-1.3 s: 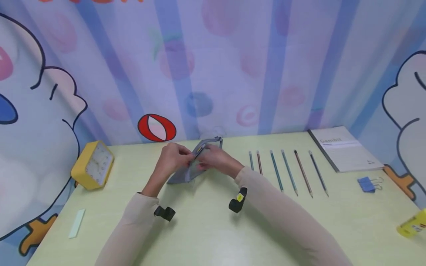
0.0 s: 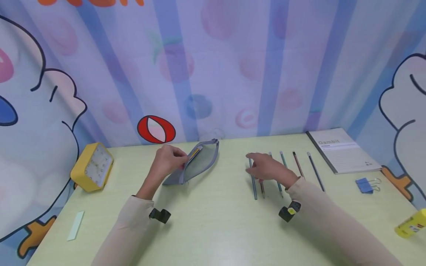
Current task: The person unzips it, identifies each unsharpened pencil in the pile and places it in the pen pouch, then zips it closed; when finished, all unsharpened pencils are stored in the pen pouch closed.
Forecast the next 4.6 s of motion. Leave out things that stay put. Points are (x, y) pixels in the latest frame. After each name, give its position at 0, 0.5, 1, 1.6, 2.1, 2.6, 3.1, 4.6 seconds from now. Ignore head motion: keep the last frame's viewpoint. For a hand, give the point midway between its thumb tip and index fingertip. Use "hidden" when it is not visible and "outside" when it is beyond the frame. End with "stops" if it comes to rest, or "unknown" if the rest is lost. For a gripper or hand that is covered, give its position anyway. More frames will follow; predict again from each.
teal unsharpened pencil: (253, 178) (253, 178) (252, 177) (250, 176) (248, 172) (235, 164) (210, 164) hidden
right hand: (244, 160) (243, 158) (244, 160) (245, 163) (242, 158) (232, 150) (209, 154) (193, 172)

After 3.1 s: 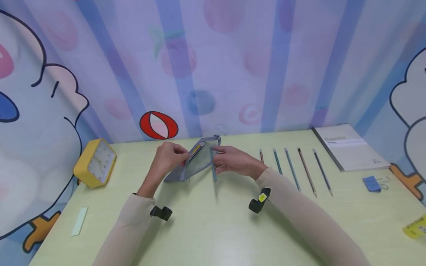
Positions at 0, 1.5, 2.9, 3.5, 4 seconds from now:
gray mesh zipper pen pouch: (197, 160) (196, 157) (200, 155) (201, 151) (203, 153)
left hand: (191, 154) (189, 150) (187, 162) (191, 171) (190, 170)
right hand: (212, 151) (196, 169) (197, 168) (198, 164) (200, 162)

